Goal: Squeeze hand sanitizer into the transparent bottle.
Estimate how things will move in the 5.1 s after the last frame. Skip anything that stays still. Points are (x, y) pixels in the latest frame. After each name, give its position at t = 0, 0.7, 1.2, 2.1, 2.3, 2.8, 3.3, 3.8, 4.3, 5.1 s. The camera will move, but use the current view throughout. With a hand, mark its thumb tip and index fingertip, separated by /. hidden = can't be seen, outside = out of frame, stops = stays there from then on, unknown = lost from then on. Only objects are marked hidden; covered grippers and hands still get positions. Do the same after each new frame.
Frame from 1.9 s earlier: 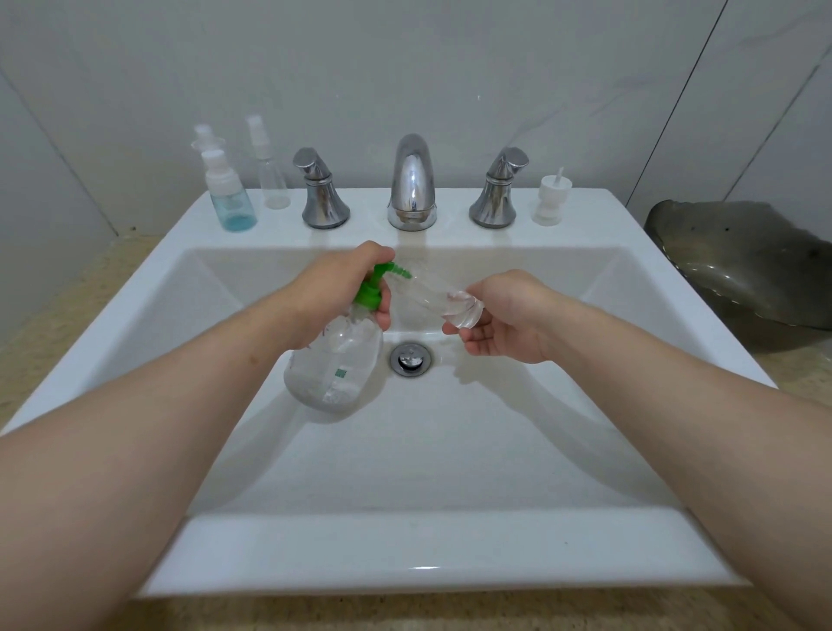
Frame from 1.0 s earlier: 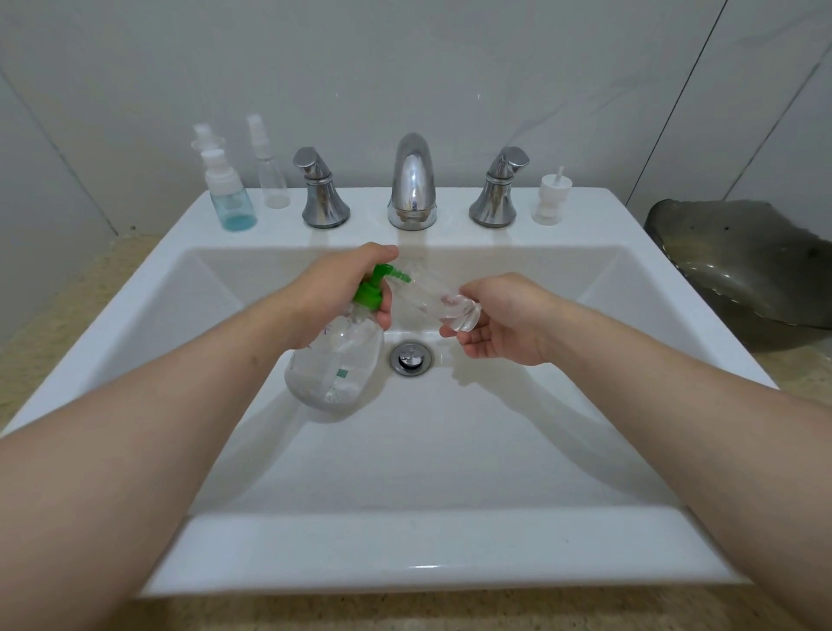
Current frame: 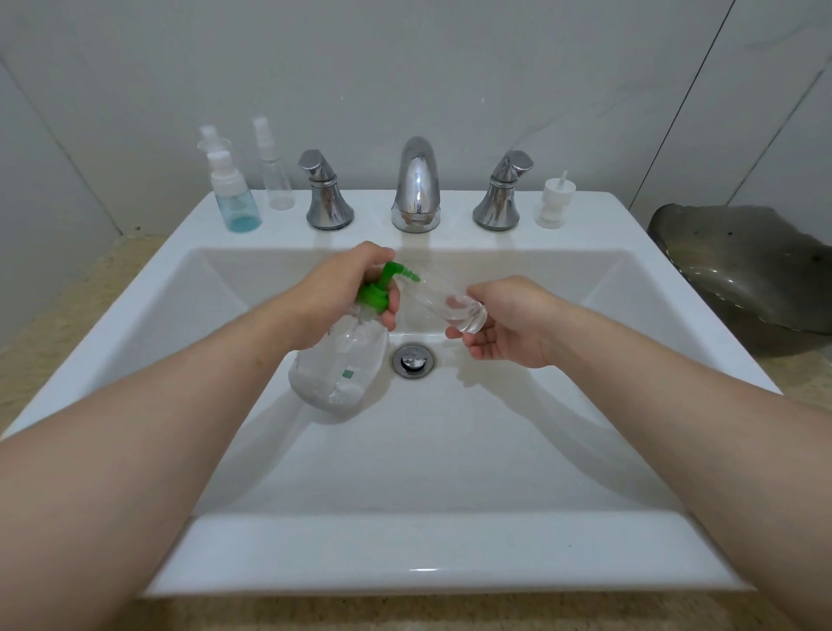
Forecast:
left hand: (390, 253)/(394, 306) (401, 242)/(396, 305) (401, 250)/(390, 312) (395, 256)/(388, 312) (399, 238)/(391, 311) (389, 265)/(387, 309) (396, 251)/(390, 311) (389, 262)/(387, 308) (394, 257)/(387, 313) (396, 251)/(388, 308)

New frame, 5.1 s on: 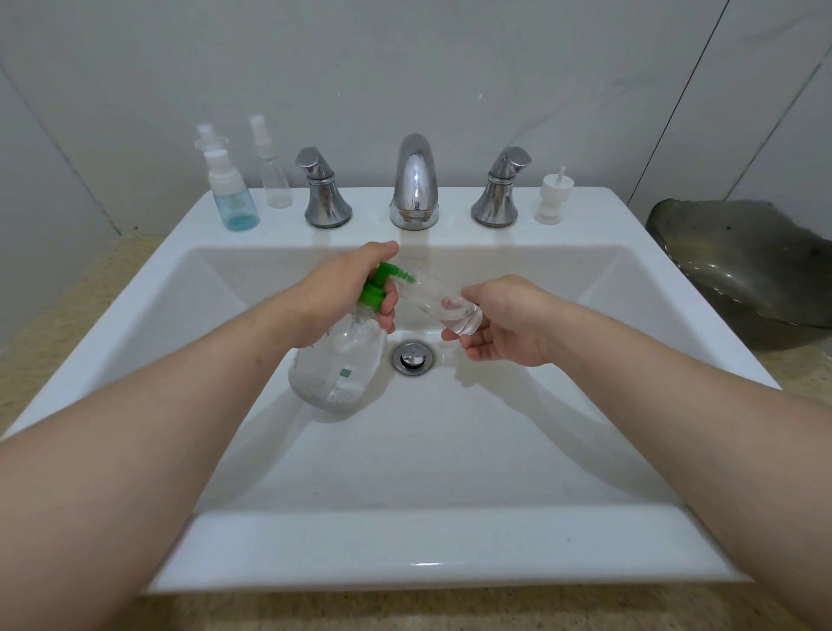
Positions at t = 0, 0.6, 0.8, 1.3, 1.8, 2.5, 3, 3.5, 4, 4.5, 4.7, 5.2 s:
left hand: (394, 248)/(387, 306) (386, 260)/(386, 303) (393, 244)/(390, 307) (398, 252)/(393, 303) (394, 240)/(395, 307) (391, 246)/(391, 297) (385, 262)/(386, 291) (400, 247)/(389, 289) (388, 259)/(382, 283) (380, 263)/(378, 283) (388, 249)/(381, 286) (380, 265)/(379, 283)
right hand: (468, 298)/(448, 316) (467, 299)/(447, 315) (469, 299)/(449, 315) (471, 296)/(449, 312) (469, 298)/(450, 314) (467, 302)/(449, 319) (466, 300)/(448, 318) (466, 293)/(458, 301) (449, 330)/(437, 297) (458, 331)/(446, 301) (455, 332)/(449, 299) (450, 334)/(445, 295)

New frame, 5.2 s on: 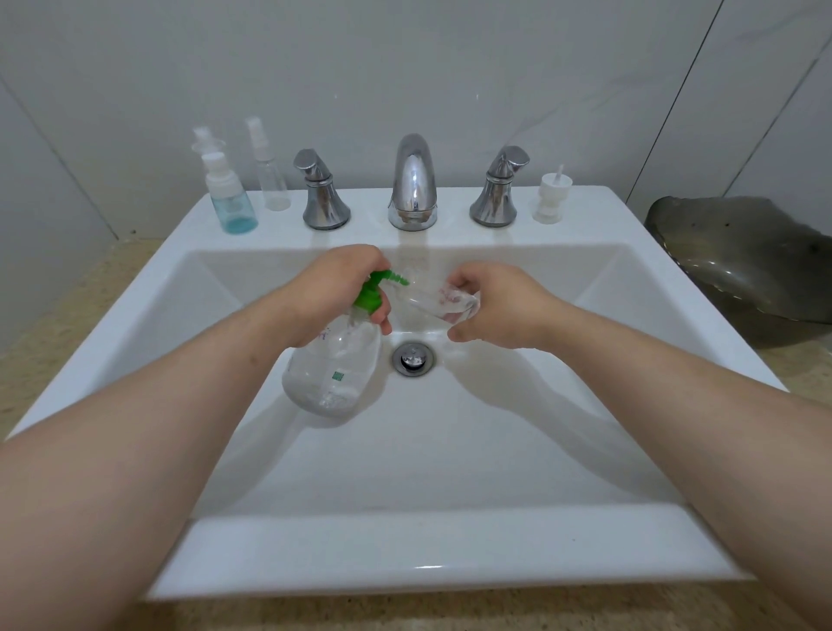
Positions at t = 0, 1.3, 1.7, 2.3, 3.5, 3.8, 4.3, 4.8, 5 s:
left hand: (379, 266)/(379, 284) (381, 255)/(380, 282) (375, 262)/(376, 284) (373, 260)/(375, 278) (373, 263)/(374, 278) (386, 247)/(381, 276) (378, 259)/(374, 282) (385, 249)/(382, 280) (386, 248)/(385, 279)

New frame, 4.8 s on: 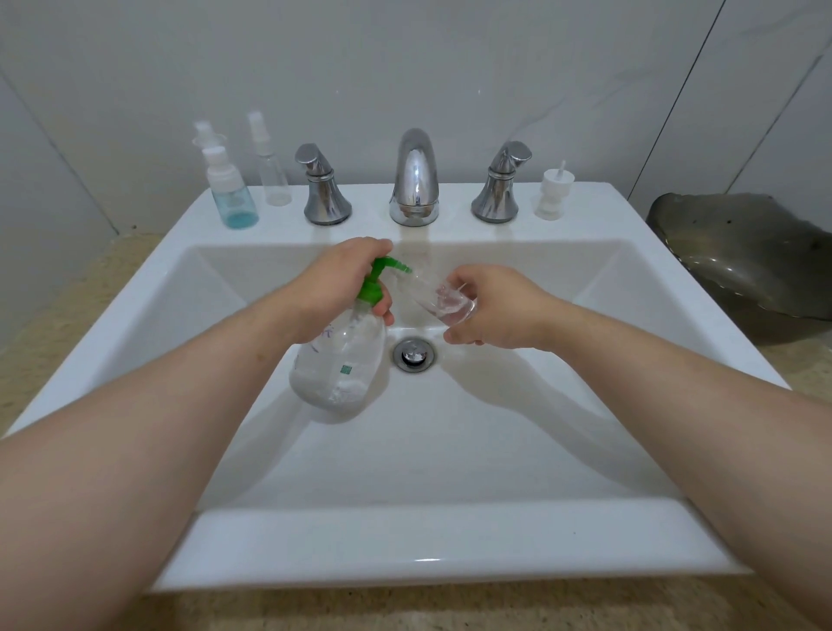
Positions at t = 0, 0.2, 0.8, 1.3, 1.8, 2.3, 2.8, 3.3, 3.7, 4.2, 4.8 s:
hand sanitizer bottle with green pump: (342, 349) (341, 349) (341, 351) (341, 351) (348, 349) (347, 348) (326, 341) stops
small transparent bottle: (441, 294) (440, 294) (438, 295) (437, 296) (445, 298) (448, 300) (436, 301) stops
left hand: (386, 245)/(383, 276) (387, 243)/(386, 274) (375, 258)/(379, 280) (375, 258)/(379, 276) (405, 246)/(401, 287) (403, 235)/(396, 322) (391, 241)/(388, 301) (382, 251)/(376, 295) (377, 251)/(375, 294) (371, 255)/(371, 299) (380, 244)/(376, 296)
right hand: (450, 336)/(444, 305) (449, 336)/(445, 304) (448, 337)/(443, 304) (448, 337)/(444, 306) (455, 339)/(449, 308) (458, 341)/(454, 310) (448, 340)/(442, 311) (444, 343)/(440, 315) stops

